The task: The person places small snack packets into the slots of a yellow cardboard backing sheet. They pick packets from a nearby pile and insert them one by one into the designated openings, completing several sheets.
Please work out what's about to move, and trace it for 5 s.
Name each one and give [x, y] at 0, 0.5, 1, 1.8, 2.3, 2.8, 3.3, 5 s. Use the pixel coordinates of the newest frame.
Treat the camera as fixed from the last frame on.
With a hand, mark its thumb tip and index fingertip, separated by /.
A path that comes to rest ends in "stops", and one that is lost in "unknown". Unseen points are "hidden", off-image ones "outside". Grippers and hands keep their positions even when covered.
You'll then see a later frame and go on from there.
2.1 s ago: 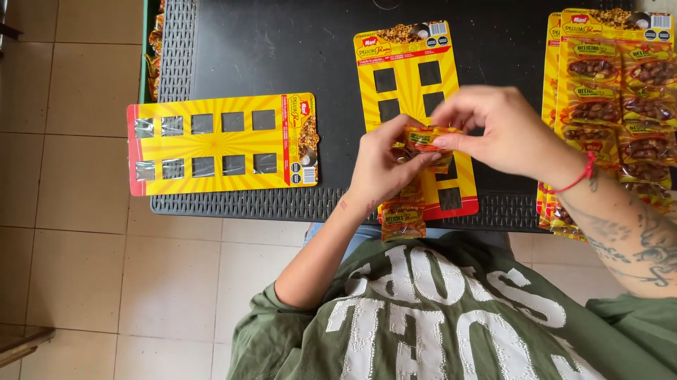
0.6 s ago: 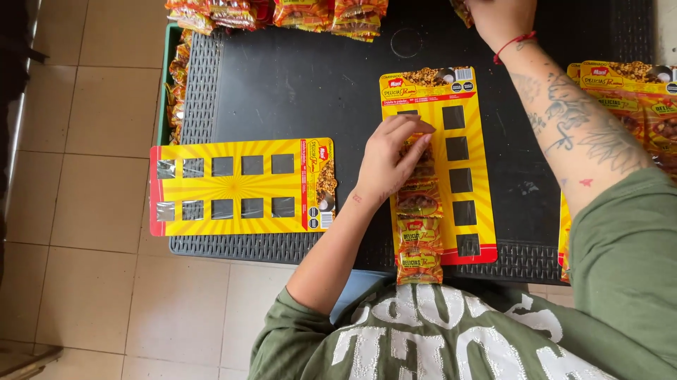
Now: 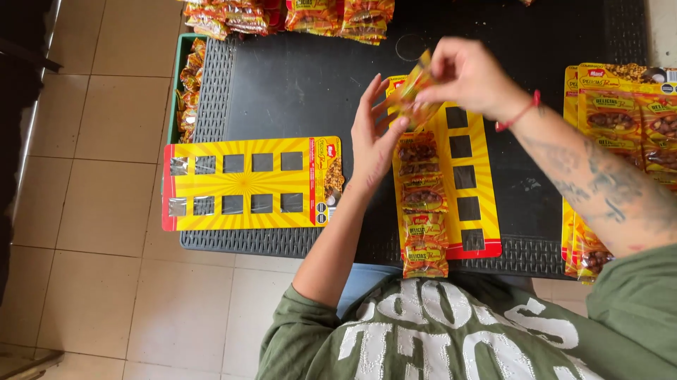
yellow-orange peanut packet: [417, 89] [423, 113] [424, 145] [422, 128] [421, 123] stops
yellow-orange peanut packet: hidden hidden hidden hidden hidden [428, 17] [499, 231] [484, 243]
left hand: [410, 118]/[388, 82] [398, 116]/[392, 121] [414, 125]/[408, 125] [438, 141]/[426, 110] [423, 120]/[417, 109] [424, 120]/[417, 110] [487, 257]/[486, 212] [497, 258]/[498, 237]
right hand: [418, 97]/[440, 73] [436, 95]/[440, 94] [427, 126]/[426, 119] [447, 18]/[454, 12] [436, 20]/[449, 5] [442, 31]/[446, 40] [523, 202]/[514, 203] [516, 158]/[531, 154]

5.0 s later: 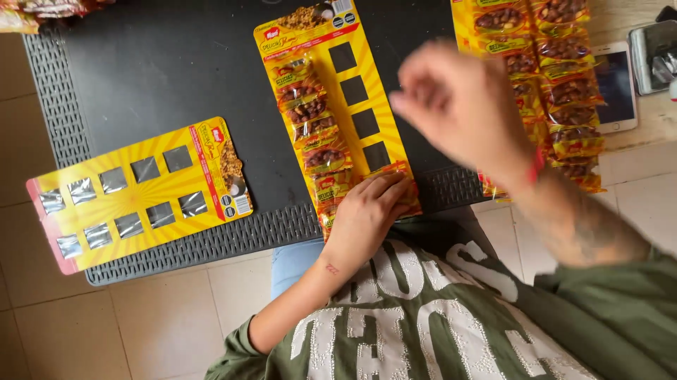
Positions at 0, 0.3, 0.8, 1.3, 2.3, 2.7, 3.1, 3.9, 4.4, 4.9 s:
yellow-orange peanut packet: [400, 190] [407, 187] [409, 186] [402, 187] [392, 202] stops
yellow-orange peanut packet: hidden hidden outside [418, 17] stops
left hand: [412, 203]/[410, 181] [417, 205]/[416, 178] [419, 201]/[417, 175] [413, 205]/[412, 181] [357, 74]/[320, 23] [352, 73]/[322, 27] [352, 73]/[323, 28] [359, 72]/[323, 24] stops

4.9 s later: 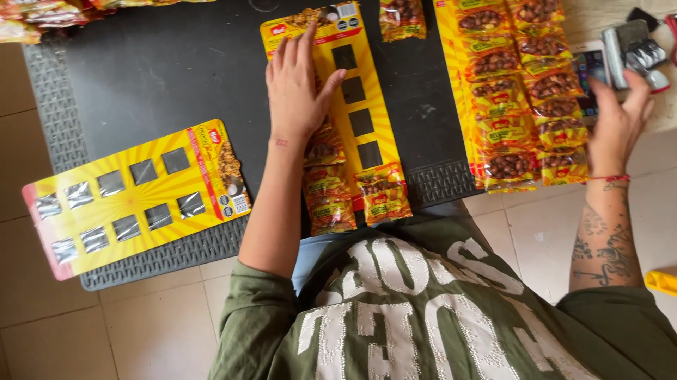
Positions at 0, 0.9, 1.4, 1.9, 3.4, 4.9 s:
white smartphone: [592, 82] [592, 82] [592, 82] [592, 83] [635, 82] [597, 78]
left hand: [344, 67]/[312, 24] [346, 67]/[312, 24] [343, 65]/[311, 24] [343, 65]/[311, 25] [343, 64]/[311, 24] [346, 71]/[320, 40]
right hand: [595, 84]/[608, 75] [593, 101]/[617, 84] [618, 101]/[631, 98] [604, 79]/[625, 98] [656, 68]/[657, 54] [615, 25]/[624, 23]

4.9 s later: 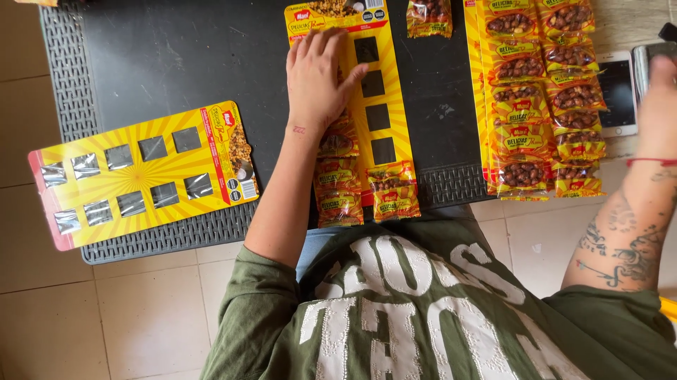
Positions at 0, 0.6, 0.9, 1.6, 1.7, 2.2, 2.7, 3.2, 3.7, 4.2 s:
yellow-orange peanut packet: [429, 15] [388, 40] [370, 116] [378, 142] [381, 139] [394, 144] [386, 140] [398, 123] [395, 125] [394, 126]
left hand: [368, 65]/[345, 31] [358, 47]/[354, 20] [355, 106]/[354, 98] [371, 148]/[358, 132] [370, 145]/[358, 133] [384, 168]/[371, 128] [387, 159]/[364, 143] [378, 146]/[365, 117] [377, 145]/[369, 130] [369, 149]/[364, 133]
right hand: [643, 41]/[653, 40] [370, 50]/[382, 29] [358, 141]/[367, 95] [373, 120]/[391, 134] [382, 108]/[386, 129] [380, 128]/[392, 143] [377, 141]/[387, 127] [404, 107]/[407, 111] stops

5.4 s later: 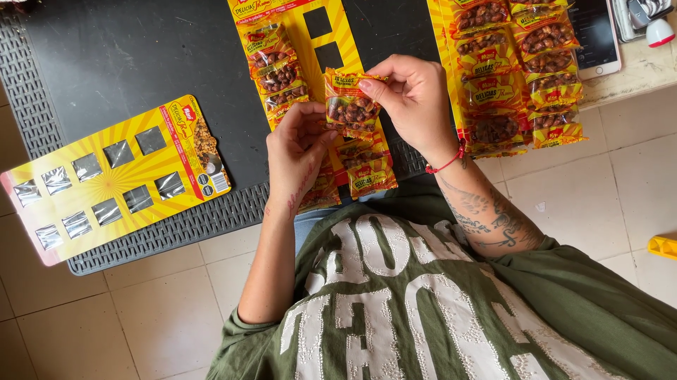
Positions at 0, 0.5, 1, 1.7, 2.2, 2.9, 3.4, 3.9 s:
yellow-orange peanut packet: [353, 102] [353, 102] [354, 102] [355, 102] [357, 100] [365, 153] [365, 131] [372, 134]
left hand: [335, 133]/[327, 114] [335, 132]/[328, 114] [335, 133]/[327, 114] [335, 133]/[328, 114] [335, 134]/[327, 116] [341, 124]/[337, 119] [385, 131]/[367, 119] [391, 148]/[374, 119]
right hand: [360, 82]/[365, 82] [359, 81]/[364, 82] [360, 82]/[365, 84] [361, 82]/[366, 84] [371, 78]/[370, 81] [361, 121]/[362, 116] [478, 47]/[477, 41] [629, 61]/[607, 31]

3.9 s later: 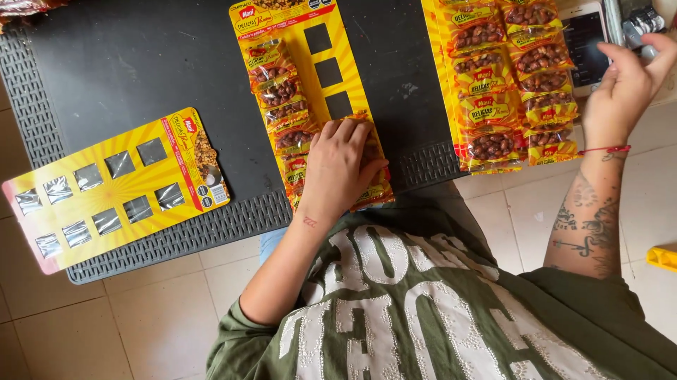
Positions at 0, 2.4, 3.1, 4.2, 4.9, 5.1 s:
yellow-orange peanut packet: [366, 146] [346, 140] stops
right hand: [622, 76]/[600, 47] [343, 18]/outside [321, 54]/[322, 48] [330, 59]/[333, 56] stops

